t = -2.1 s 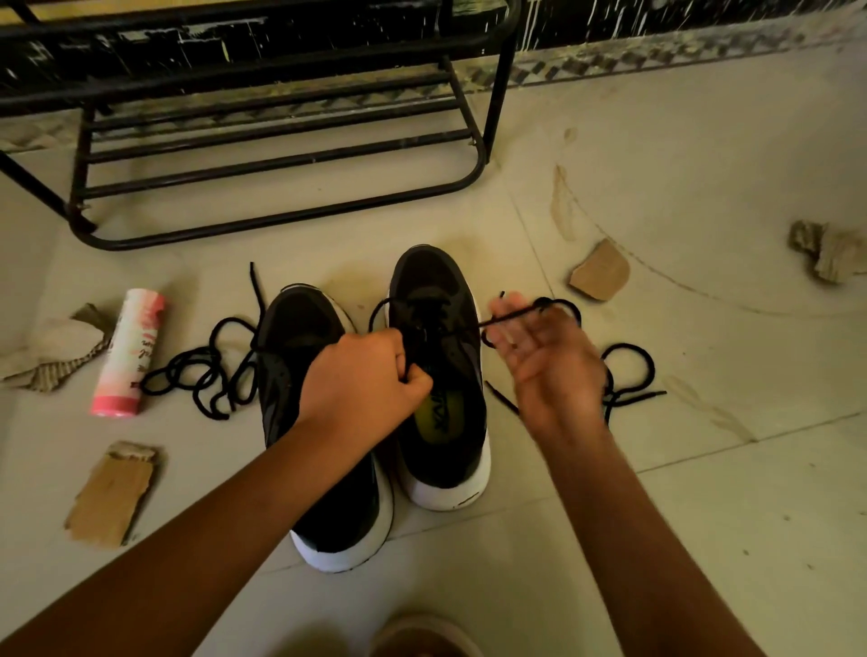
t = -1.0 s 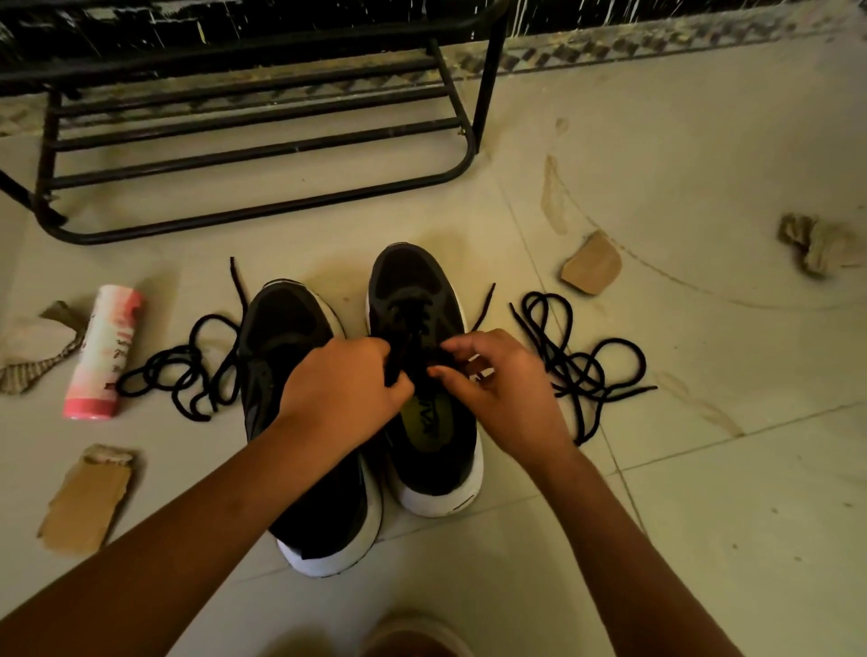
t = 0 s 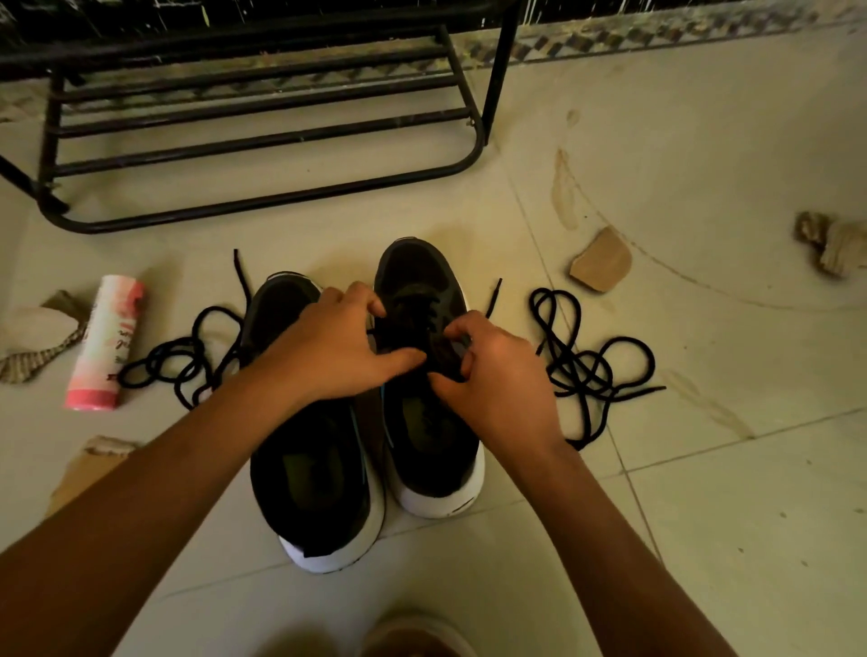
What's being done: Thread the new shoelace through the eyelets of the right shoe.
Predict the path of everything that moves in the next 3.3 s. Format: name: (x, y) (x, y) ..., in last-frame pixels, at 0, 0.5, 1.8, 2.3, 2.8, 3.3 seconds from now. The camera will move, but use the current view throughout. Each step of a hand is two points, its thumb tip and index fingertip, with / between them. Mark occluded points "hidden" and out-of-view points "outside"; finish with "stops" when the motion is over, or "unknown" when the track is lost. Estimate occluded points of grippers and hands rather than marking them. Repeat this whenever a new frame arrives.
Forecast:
black shoelace: (436, 341) (433, 338) (490, 309) (476, 221) (484, 278) (484, 262)
left hand: (423, 352)/(387, 309) (427, 360)/(392, 343) (507, 241)/(520, 235) (427, 214)/(448, 176) (449, 377)/(436, 351) (434, 374)/(436, 353)
right hand: (426, 365)/(442, 325) (459, 350)/(448, 322) (463, 311)/(453, 315) (552, 302)/(549, 313) (492, 341)/(502, 325) (472, 339)/(481, 315)

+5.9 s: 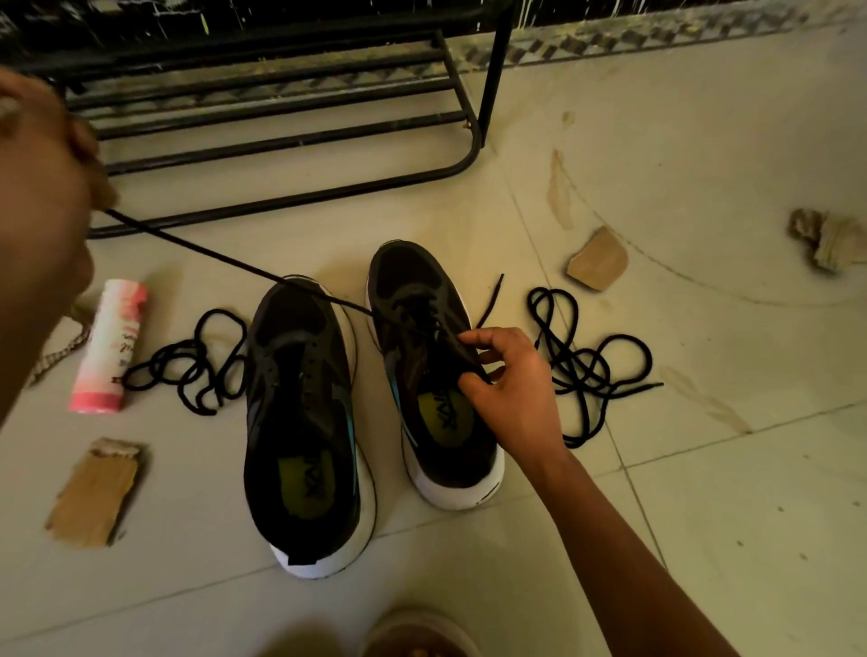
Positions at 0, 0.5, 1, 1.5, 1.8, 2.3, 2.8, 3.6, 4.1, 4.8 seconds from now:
black shoelace: hidden (361, 288) (412, 323) (416, 337) (421, 337) (425, 335) (423, 336) (433, 334) (426, 334) (426, 334)
right hand: (462, 370)/(459, 330) (465, 323)/(466, 319) (433, 371)/(454, 360) (422, 367)/(413, 352) (412, 367)/(410, 349) (415, 372)/(412, 344) (414, 372)/(410, 346) (419, 376)/(414, 345) stops

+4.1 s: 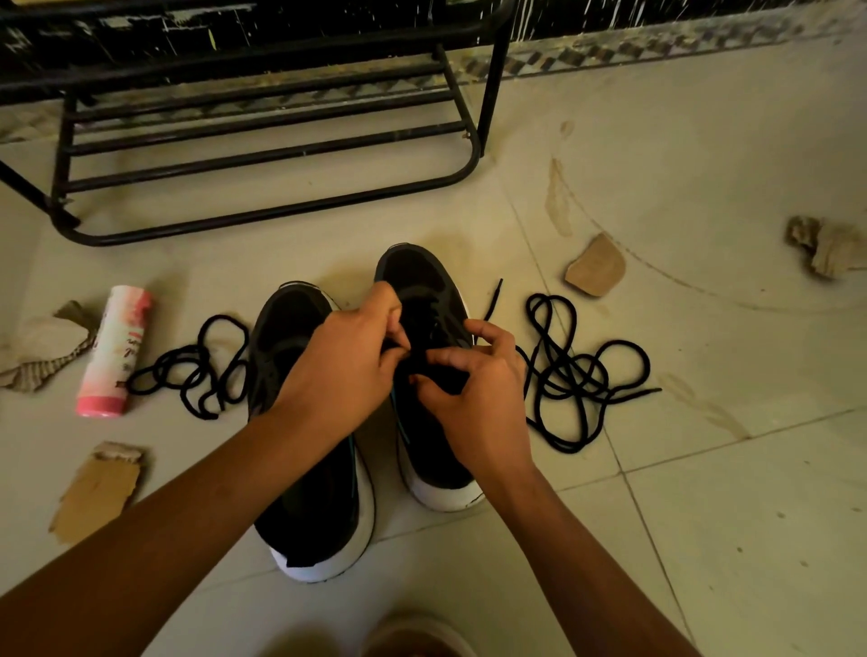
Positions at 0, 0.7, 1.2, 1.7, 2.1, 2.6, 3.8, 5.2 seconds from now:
left hand: (403, 343)/(398, 335) (406, 344)/(403, 330) (401, 334)/(398, 318) (391, 344)/(373, 327) (398, 332)/(391, 320) (399, 322)/(409, 300) (397, 331)/(396, 314) (401, 332)/(390, 326)
right hand: (417, 375)/(414, 347) (417, 375)/(418, 348) (413, 368)/(418, 347) (406, 349)/(412, 341) (396, 353)/(405, 340) (404, 356)/(410, 334) stops

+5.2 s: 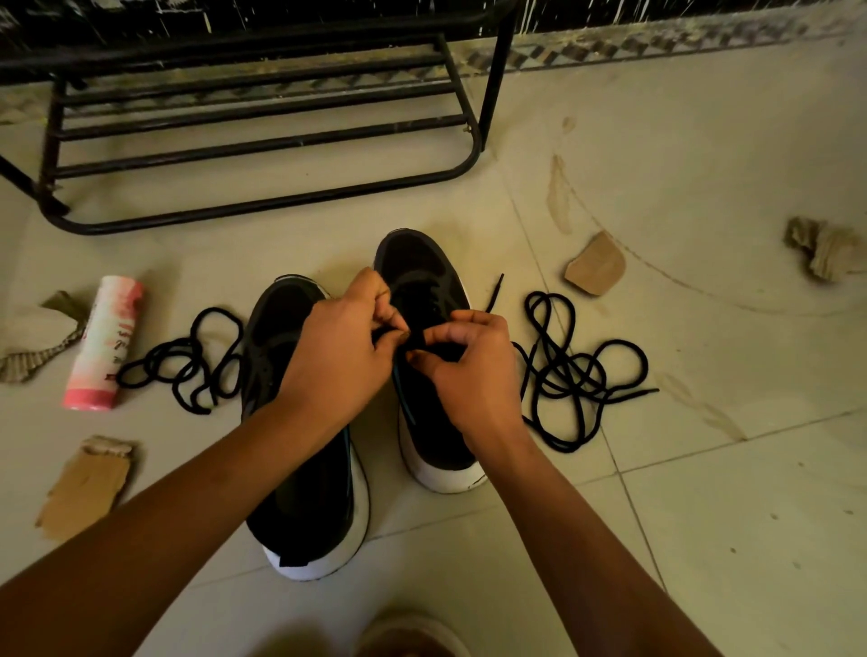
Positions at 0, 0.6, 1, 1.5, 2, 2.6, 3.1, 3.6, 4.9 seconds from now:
black shoelace: (417, 328) (420, 327) (422, 326) (417, 327) (417, 332) (459, 330) (485, 361) stops
left hand: (398, 328)/(387, 323) (407, 322)/(394, 312) (410, 325)/(390, 312) (404, 326)/(389, 311) (401, 339)/(407, 313) (418, 358)/(391, 386) (437, 367)/(401, 394) (421, 358)/(400, 372) (437, 364)/(411, 391)
right hand: (404, 350)/(411, 330) (421, 334)/(411, 328) (418, 344)/(412, 331) (422, 343)/(415, 335) (418, 352)/(418, 344) (508, 323)/(495, 318) (669, 307)/(649, 301) (441, 367)/(445, 352) (489, 365)/(486, 351)

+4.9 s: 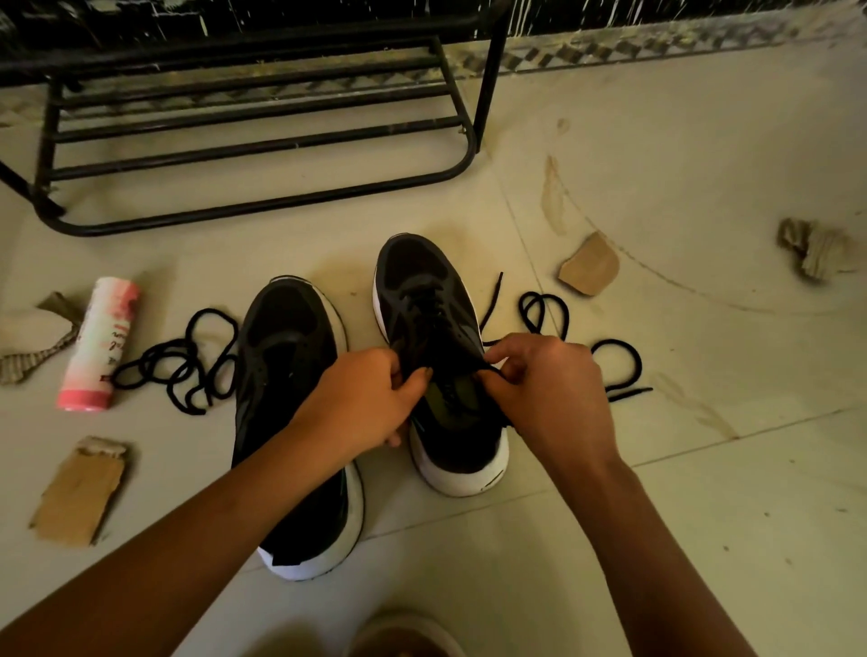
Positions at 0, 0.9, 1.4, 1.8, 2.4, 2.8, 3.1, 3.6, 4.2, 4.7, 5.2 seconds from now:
black shoelace: (478, 367) (531, 269) (498, 246) (454, 254) (484, 285) (493, 282) (489, 268) (480, 255) (484, 284) (482, 290) (484, 294)
left hand: (431, 364)/(405, 391) (465, 312)/(465, 248) (498, 281)/(498, 275) (403, 223)/(404, 210) (447, 374)/(447, 356) (441, 358)/(443, 338) (439, 353)/(442, 337) (439, 354)/(440, 339) (441, 344)/(441, 332) stops
right hand: (482, 365)/(479, 350) (631, 207)/(603, 234) (564, 220)/(536, 242) (505, 313)/(498, 318) (465, 339)/(485, 322) (473, 323)/(489, 304) (468, 325)/(487, 302) (461, 322)/(481, 290) (456, 326)/(480, 311) (445, 338)/(468, 321) (464, 335)/(454, 327)

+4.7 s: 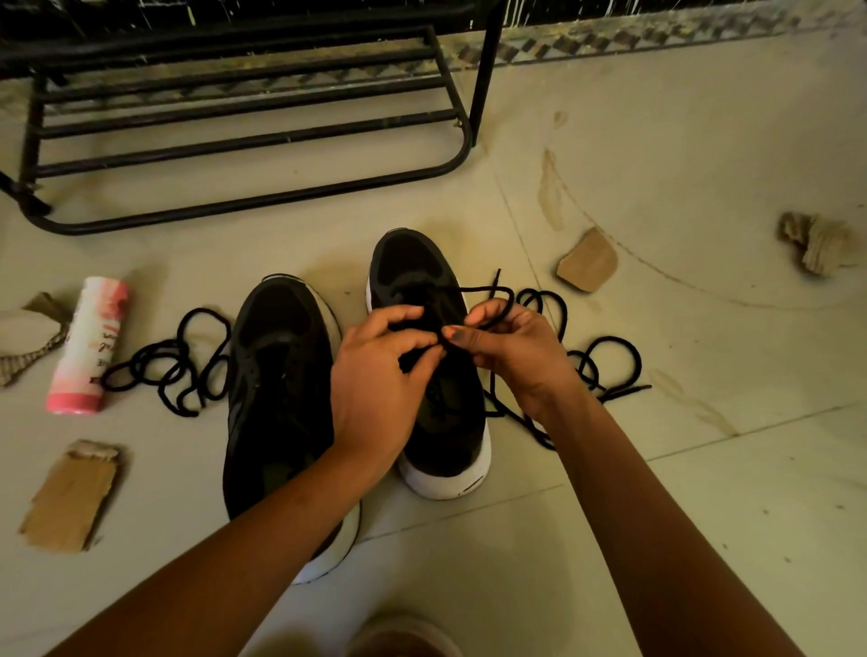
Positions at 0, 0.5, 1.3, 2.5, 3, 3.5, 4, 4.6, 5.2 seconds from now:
black shoelace: (478, 289) (480, 292) (471, 283) (392, 440) (386, 445) (409, 386) (404, 373) (408, 370) (418, 370)
left hand: (436, 347)/(437, 332) (439, 346)/(436, 326) (435, 336)/(439, 321) (362, 545)/(360, 557) (451, 365)/(414, 339) (407, 380)/(411, 389) (414, 369)/(392, 324) (390, 355)/(387, 316) (398, 375)/(410, 340)
right hand: (441, 338)/(464, 320) (460, 334)/(450, 326) (454, 321)/(452, 316) (443, 364)/(458, 330) (439, 366)/(452, 334) (453, 365)/(454, 333) (410, 381)/(414, 354) (420, 390)/(410, 384) (419, 401)/(421, 395)

